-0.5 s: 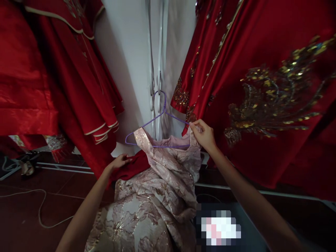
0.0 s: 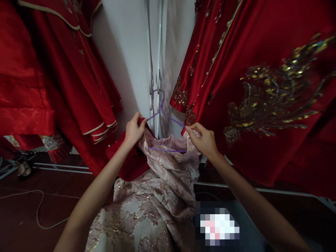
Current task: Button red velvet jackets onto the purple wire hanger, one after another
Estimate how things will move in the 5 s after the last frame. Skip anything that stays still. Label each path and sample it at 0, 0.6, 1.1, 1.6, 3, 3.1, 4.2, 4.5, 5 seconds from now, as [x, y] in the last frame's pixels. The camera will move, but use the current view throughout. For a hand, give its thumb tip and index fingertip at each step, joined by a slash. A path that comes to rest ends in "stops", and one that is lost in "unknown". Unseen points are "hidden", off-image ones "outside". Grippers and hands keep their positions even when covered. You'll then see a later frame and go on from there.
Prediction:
red velvet jacket: [131, 157] [133, 151] [134, 150] [154, 132] [165, 139] [164, 139] [161, 142] stops
pink and gold brocade dress: [158, 197] [151, 211] stops
purple wire hanger: [162, 122] [162, 124] [161, 123] [157, 122] [162, 115] stops
left hand: [144, 120]/[140, 122] [155, 118]/[149, 122] [151, 122]/[146, 128] [147, 127]/[142, 132] [160, 153]/[161, 147] [159, 153]/[158, 145] [159, 153]/[160, 149] [160, 152]/[161, 151] [162, 152]/[164, 150]
right hand: [190, 128]/[190, 131] [164, 137]/[170, 138] [163, 135]/[163, 129] [210, 123]/[210, 121] [162, 147]/[166, 148] [161, 149]/[163, 147] [164, 148]/[161, 144] [164, 149]/[161, 144] [163, 149]/[160, 141]

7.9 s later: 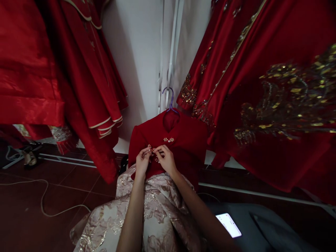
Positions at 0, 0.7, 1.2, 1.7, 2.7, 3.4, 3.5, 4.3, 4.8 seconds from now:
left hand: [151, 153]/[150, 148] [151, 153]/[151, 151] [158, 168]/[159, 164] [159, 167]/[160, 164] [158, 165]/[158, 162] [155, 165]/[154, 162] [154, 165]/[154, 162] [160, 166]/[159, 164] [160, 166]/[157, 165]
right hand: [158, 152]/[155, 153] [157, 152]/[153, 154] [171, 166]/[169, 162] [170, 165]/[170, 162] [162, 162]/[160, 158] [163, 162]/[167, 154] [163, 163]/[167, 155] [167, 162]/[167, 160] [167, 162]/[165, 161]

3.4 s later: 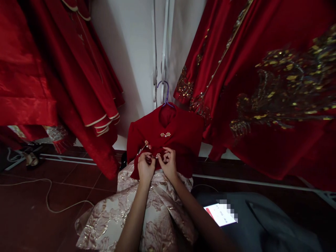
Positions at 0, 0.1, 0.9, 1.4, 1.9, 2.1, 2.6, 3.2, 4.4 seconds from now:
left hand: [152, 159]/[152, 156] [152, 160]/[152, 157] [157, 160]/[157, 158] [158, 160]/[155, 159] [158, 162]/[156, 161] [158, 161]/[156, 160] [158, 162]/[157, 161] [158, 162]/[156, 161] [149, 148]/[150, 147]
right hand: [161, 157]/[165, 148] [161, 157]/[164, 149] [165, 157]/[165, 154] [165, 157]/[163, 155] [165, 156]/[162, 154] [164, 156]/[162, 155] [164, 156]/[162, 155] [164, 156]/[161, 155] [167, 162]/[166, 161]

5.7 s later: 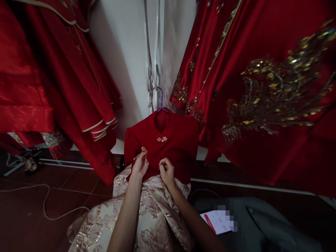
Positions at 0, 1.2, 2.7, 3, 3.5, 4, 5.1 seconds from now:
red velvet jacket: [162, 146] [161, 146] [126, 164] stops
pink and gold brocade dress: [152, 211] [152, 211] [155, 193] [154, 191] [155, 192] [155, 192] [154, 196]
left hand: [147, 151]/[148, 151] [164, 138]/[162, 138] [140, 125]/[140, 128] [130, 131]/[128, 136] [141, 139]/[139, 138] [138, 136]/[137, 138] [163, 145]/[166, 144]
right hand: [162, 165]/[160, 166] [170, 157]/[170, 155] [189, 124]/[187, 125] [203, 121]/[201, 123] [194, 139]/[190, 139] [202, 132]/[197, 132] [217, 123]/[213, 123]

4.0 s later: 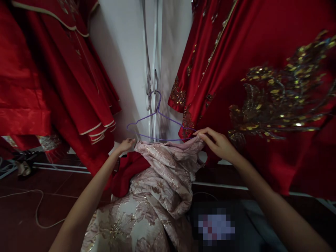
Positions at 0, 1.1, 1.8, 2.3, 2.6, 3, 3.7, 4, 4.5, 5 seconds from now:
red velvet jacket: [128, 172] [128, 172] [128, 172] [128, 172] [128, 172] [128, 172] [128, 172] [128, 172] [128, 171] [128, 158]
left hand: [137, 140]/[135, 141] [162, 149]/[165, 147] [161, 149]/[164, 144] [176, 152]/[179, 148] [135, 140]/[136, 143] [129, 143]/[131, 142] [127, 144]/[129, 144] [135, 132]/[138, 133] [129, 158]/[128, 157] [143, 117]/[141, 120]
right hand: [201, 136]/[196, 136] [216, 127]/[211, 127] [216, 125]/[212, 124] [195, 121]/[193, 121] [192, 121]/[192, 123] [193, 120]/[193, 123] [194, 119]/[194, 123] [192, 122]/[192, 125] [191, 123]/[192, 127] [187, 130]/[189, 134]

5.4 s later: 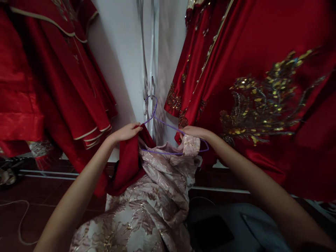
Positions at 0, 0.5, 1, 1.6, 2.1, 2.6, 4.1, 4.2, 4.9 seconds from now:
red velvet jacket: [128, 160] [124, 162] [133, 151] [147, 141] [155, 146] stops
left hand: [142, 128]/[140, 131] [136, 126]/[138, 129] [138, 134]/[135, 139] [140, 136]/[138, 140] [142, 141]/[138, 139] [156, 154]/[156, 147] [158, 155]/[158, 153] [158, 155]/[159, 153] [155, 168]/[154, 156]
right hand: [174, 132]/[183, 140] [155, 145]/[150, 146] [165, 132]/[163, 126] [195, 143]/[197, 138] [156, 149]/[156, 148] [159, 151]/[161, 150] [161, 153]/[159, 148] [160, 154]/[159, 148] [163, 165]/[166, 149]

